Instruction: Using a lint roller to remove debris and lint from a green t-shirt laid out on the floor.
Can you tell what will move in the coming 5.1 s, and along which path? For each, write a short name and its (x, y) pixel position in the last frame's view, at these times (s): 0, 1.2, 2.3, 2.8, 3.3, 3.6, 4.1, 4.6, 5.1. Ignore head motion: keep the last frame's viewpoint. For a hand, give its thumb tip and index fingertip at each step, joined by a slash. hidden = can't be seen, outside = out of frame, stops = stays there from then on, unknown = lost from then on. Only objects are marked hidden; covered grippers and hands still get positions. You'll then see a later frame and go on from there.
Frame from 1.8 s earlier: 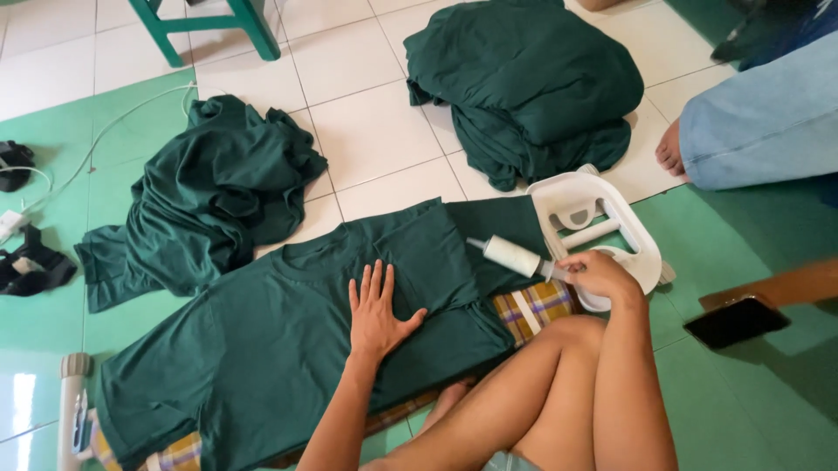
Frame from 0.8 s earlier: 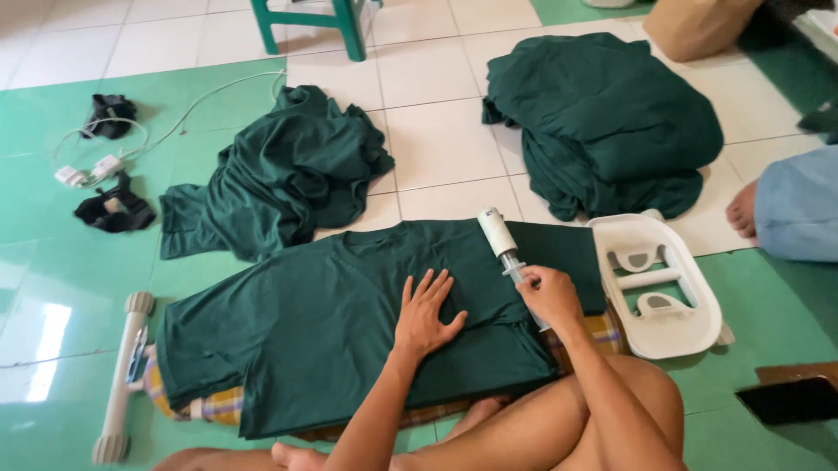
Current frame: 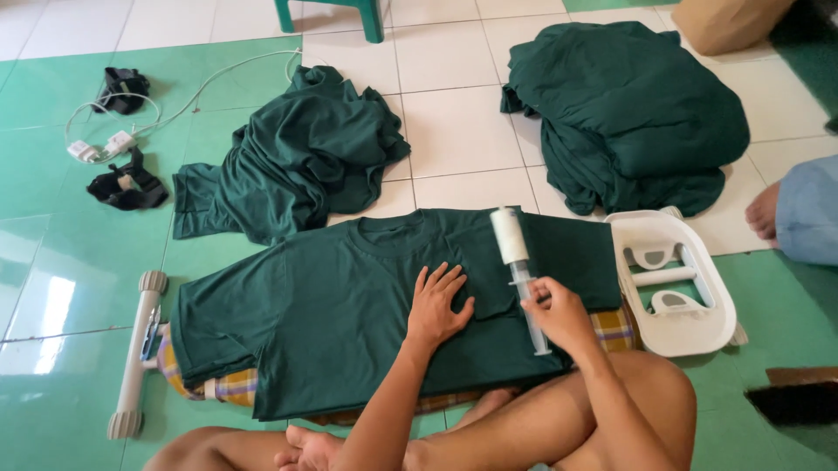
white lint roller with clear handle: (516, 259) (503, 294) (451, 291) (424, 285) stops
left hand: (471, 300)/(464, 276) (468, 306)/(464, 290) (437, 273)/(431, 262) (438, 297)/(421, 266) (438, 299)/(420, 270) (478, 313)/(476, 294) (515, 338)/(502, 299) stops
right hand: (526, 306)/(530, 295) (509, 340)/(517, 327) (457, 346)/(465, 316) (508, 303)/(500, 288) (482, 315)/(482, 307) (508, 282)/(514, 269) (619, 290)/(630, 280) (617, 297)/(632, 280) (547, 298)/(571, 243)

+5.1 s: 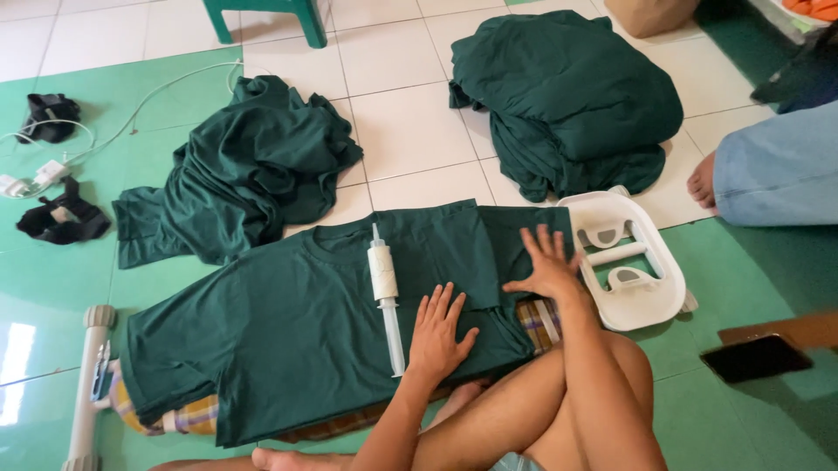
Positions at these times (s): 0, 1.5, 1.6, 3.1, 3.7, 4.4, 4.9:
right hand: (509, 287)/(526, 231) (493, 268)/(499, 229) (495, 265)/(504, 227) (534, 242)/(562, 218) (519, 232)/(542, 207) (505, 247)/(515, 218) (382, 310)/(396, 305)

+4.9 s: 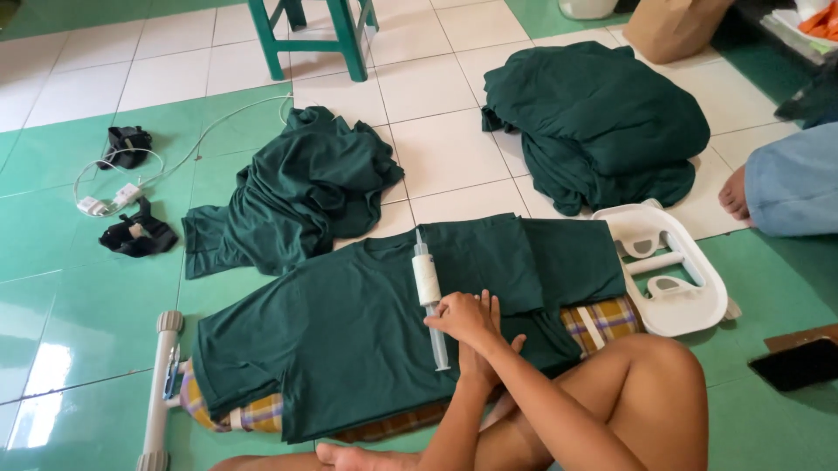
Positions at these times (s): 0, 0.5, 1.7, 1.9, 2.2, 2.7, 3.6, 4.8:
white lint roller with clear handle: (428, 290) (510, 231) (553, 258) (571, 255) (614, 247) (597, 255) (477, 265) (520, 273)
left hand: (516, 338)/(500, 311) (522, 334)/(494, 297) (518, 334)/(496, 299) (517, 334)/(495, 301) (515, 334)/(495, 302) (514, 335)/(493, 298) (495, 319)/(485, 301) (504, 329)/(494, 307)
right hand: (428, 320)/(440, 316) (510, 266)/(511, 259) (562, 289)/(570, 285) (575, 289)/(584, 286) (614, 283)/(621, 279) (602, 284)/(610, 283) (487, 303)/(496, 294) (522, 318)/(535, 309)

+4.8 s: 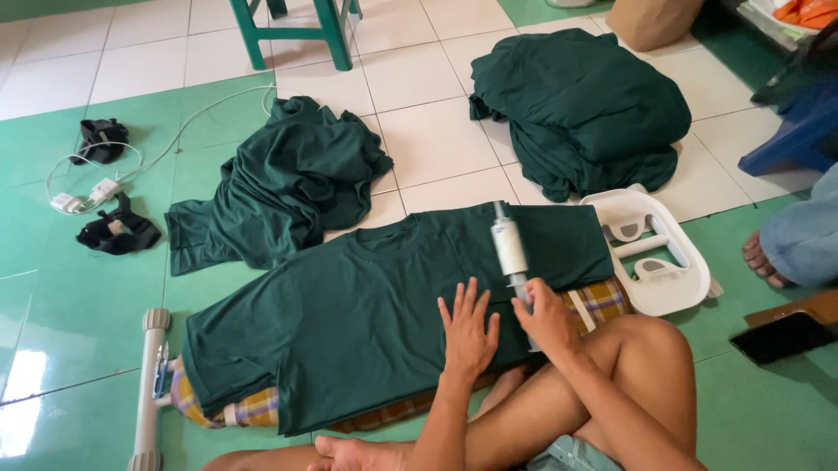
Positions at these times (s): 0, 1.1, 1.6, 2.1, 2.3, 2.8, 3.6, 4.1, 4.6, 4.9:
white lint roller with clear handle: (512, 259) (423, 301) (431, 302) (435, 302) (436, 300) (434, 303) (441, 289) (509, 245) (583, 233) (559, 233)
left hand: (497, 314)/(486, 293) (417, 298)/(420, 291) (422, 293)/(428, 294) (428, 296)/(430, 294) (428, 295)/(432, 294) (427, 294)/(430, 295) (438, 295)/(437, 280) (516, 340)/(507, 304) (529, 360)/(502, 307) (535, 361)/(541, 326)
right hand: (513, 303)/(526, 294) (486, 306)/(481, 297) (475, 306)/(479, 277) (546, 247)/(548, 230) (594, 258)/(600, 242) (535, 259)/(540, 246) (461, 314)/(470, 311) (514, 266)/(521, 268) (581, 253)/(589, 258) (564, 258)/(571, 257)

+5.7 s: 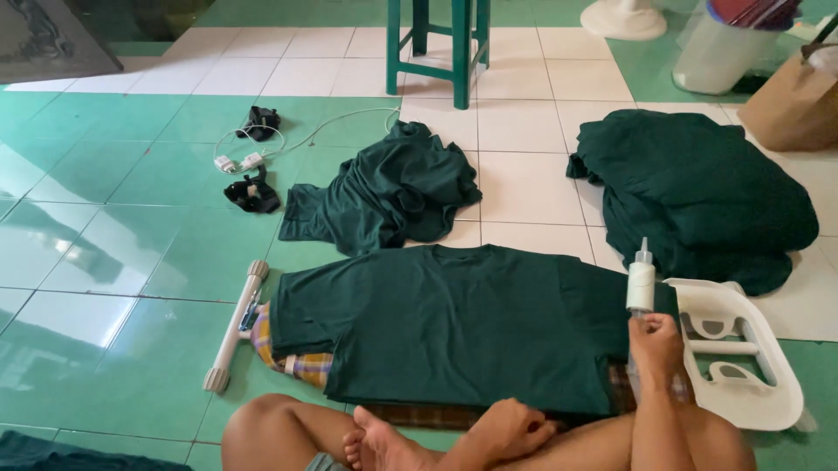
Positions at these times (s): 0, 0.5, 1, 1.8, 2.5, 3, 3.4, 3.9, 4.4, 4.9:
white lint roller with clear handle: (640, 294) (559, 266) (482, 263) (495, 300) (584, 286) (470, 318) (561, 305) (483, 317) (570, 304) (470, 317)
left hand: (547, 427)/(540, 430) (533, 453)/(507, 465) (431, 361)/(422, 359) (437, 370)/(411, 352) (451, 383)/(412, 328) (473, 418)/(482, 376) (474, 424)/(485, 386) (447, 369)/(423, 334) (449, 371)/(425, 332) (457, 388)/(424, 334)
right hand: (635, 318)/(644, 320) (566, 298)/(570, 293) (487, 295)/(486, 289) (501, 327)/(508, 324) (586, 309)/(591, 311) (486, 344)/(494, 339) (558, 340)/(567, 341) (497, 353)/(504, 350) (568, 342)/(577, 343) (481, 355)/(489, 351)

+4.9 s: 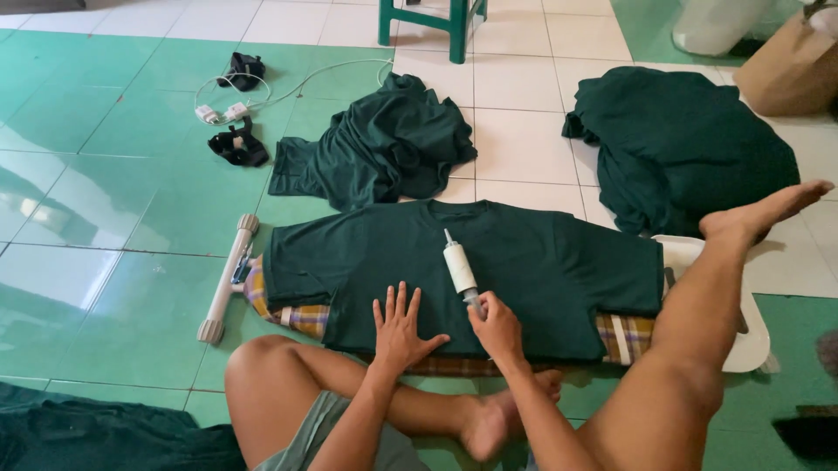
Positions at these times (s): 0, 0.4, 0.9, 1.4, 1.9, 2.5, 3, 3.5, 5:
white lint roller with clear handle: (462, 273) (542, 260) (447, 277) (529, 254) (505, 250) (459, 303) (477, 302) (475, 305) (473, 325)
left hand: (449, 339)/(417, 290) (444, 338)/(413, 290) (440, 332)/(413, 289) (438, 332)/(414, 292) (434, 326)/(417, 292) (452, 312)/(445, 305) (456, 339)/(453, 331) (455, 340)/(450, 331) (365, 327)/(355, 295)
right hand: (472, 310)/(479, 306) (540, 297)/(548, 296) (467, 320)/(469, 306) (530, 301)/(539, 290) (516, 300)/(523, 284) (491, 315)/(481, 299) (512, 308)/(510, 298) (510, 319)/(510, 303) (518, 327)/(503, 325)

